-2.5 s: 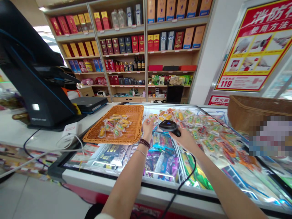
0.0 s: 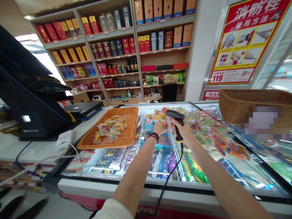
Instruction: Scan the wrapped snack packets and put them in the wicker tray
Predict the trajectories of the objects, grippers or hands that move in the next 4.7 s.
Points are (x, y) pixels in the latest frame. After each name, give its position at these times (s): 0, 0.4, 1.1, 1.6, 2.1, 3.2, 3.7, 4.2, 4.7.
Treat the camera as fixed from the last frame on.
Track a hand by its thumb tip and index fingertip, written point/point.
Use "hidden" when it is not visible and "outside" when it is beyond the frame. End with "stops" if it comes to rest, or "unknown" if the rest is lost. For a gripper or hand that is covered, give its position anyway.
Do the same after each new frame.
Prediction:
black handheld barcode scanner: (177, 120) (167, 121) (164, 126) (164, 126) (165, 126) (138, 116) (172, 117) (169, 121) (166, 122)
orange snack packet: (166, 122) (148, 119) (147, 120) (147, 120) hidden (112, 119) hidden hidden hidden
left hand: (169, 126)/(162, 125) (154, 120)/(151, 121) (152, 120)/(149, 118) (152, 121)/(149, 118) unknown
right hand: (171, 118)/(175, 125) (164, 125)/(169, 130) (164, 131)/(167, 134) (164, 131)/(166, 133) (165, 132)/(167, 133) (132, 115)/(138, 120) (166, 115)/(170, 121) (164, 121)/(168, 125) (162, 126)/(168, 131)

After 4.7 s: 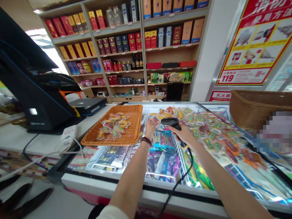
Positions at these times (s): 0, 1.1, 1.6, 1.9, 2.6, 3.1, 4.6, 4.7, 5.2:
black handheld barcode scanner: (172, 123) (170, 124) (172, 124) (170, 121) (143, 117) (190, 118) (177, 123) (174, 123) (168, 126)
yellow-orange snack in clear wrapper: (154, 120) (153, 120) (153, 121) (152, 117) (113, 116) hidden hidden hidden hidden
left hand: (160, 121)/(156, 119) (157, 119)/(154, 118) (157, 118)/(154, 118) (156, 114)/(154, 115) (120, 111)/(117, 111) (172, 118)/(172, 114) unknown
right hand: (168, 127)/(174, 132) (170, 130)/(174, 134) (171, 130)/(175, 134) (169, 126)/(175, 130) (136, 116)/(142, 121) (182, 115)/(186, 122) (171, 123)/(176, 128) (169, 126)/(174, 131) (167, 131)/(170, 134)

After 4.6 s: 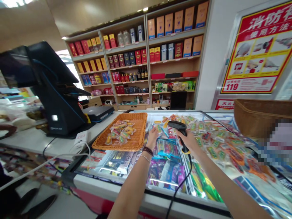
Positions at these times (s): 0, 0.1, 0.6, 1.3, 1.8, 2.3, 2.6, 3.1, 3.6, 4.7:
black handheld barcode scanner: (180, 130) (176, 130) (171, 133) (172, 132) (162, 122) (162, 121) (192, 122) (190, 127) (187, 128) (174, 132)
green and yellow snack packet: hidden (157, 129) (155, 128) (155, 128) (140, 118) hidden hidden hidden hidden hidden
orange snack in clear wrapper: hidden hidden hidden hidden hidden hidden hidden (169, 123) (169, 124) (156, 128)
right hand: (174, 130)/(179, 135) (171, 132)/(177, 137) (171, 138)/(173, 141) (172, 137)/(175, 140) (155, 121)/(159, 125) (156, 120)/(160, 123) (184, 120)/(188, 126) (184, 125)/(188, 132) (181, 128)/(185, 134) (173, 137)/(176, 140)

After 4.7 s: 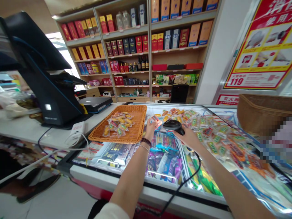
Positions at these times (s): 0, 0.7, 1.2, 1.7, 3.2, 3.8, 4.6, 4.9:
black handheld barcode scanner: (174, 126) (175, 127) (175, 121) (152, 115) (174, 128) (174, 128) (153, 117) (166, 115)
small snack in clear wrapper: hidden hidden hidden hidden (154, 120) (154, 120) (124, 115) hidden
right hand: (173, 131)/(176, 134) (175, 132)/(177, 135) (172, 127)/(178, 132) (145, 114)/(152, 119) (174, 133)/(176, 136) (174, 133)/(176, 136) (146, 116)/(152, 121) (159, 115)/(163, 120)

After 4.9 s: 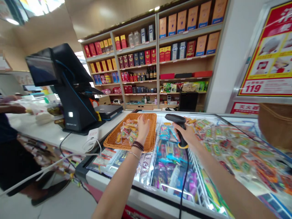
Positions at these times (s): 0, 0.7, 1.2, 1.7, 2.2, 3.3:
black handheld barcode scanner: (179, 125) (211, 135) (200, 134) (189, 137) (188, 138) (183, 122)
dark red snack packet: hidden (188, 132) (170, 128) (166, 128) (165, 128) hidden
left hand: (150, 119)/(146, 115) (199, 139)/(193, 135) (176, 129)/(171, 128) (171, 128)/(169, 127) (171, 127)/(168, 126) (154, 119)/(154, 115)
right hand: (172, 124)/(176, 130) (203, 130)/(207, 139) (195, 135)/(200, 143) (188, 143)/(192, 147) (189, 144)/(192, 148) (176, 121)/(180, 127)

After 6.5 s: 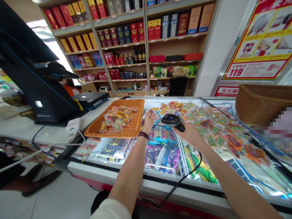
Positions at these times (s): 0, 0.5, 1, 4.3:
black handheld barcode scanner: (173, 122) (173, 112) (156, 108) (171, 105)
red snack in clear wrapper: hidden (143, 105) (119, 108) hidden
right hand: (173, 127)/(175, 129) (165, 112)/(170, 118) (149, 106)/(154, 111) (164, 103)/(167, 108)

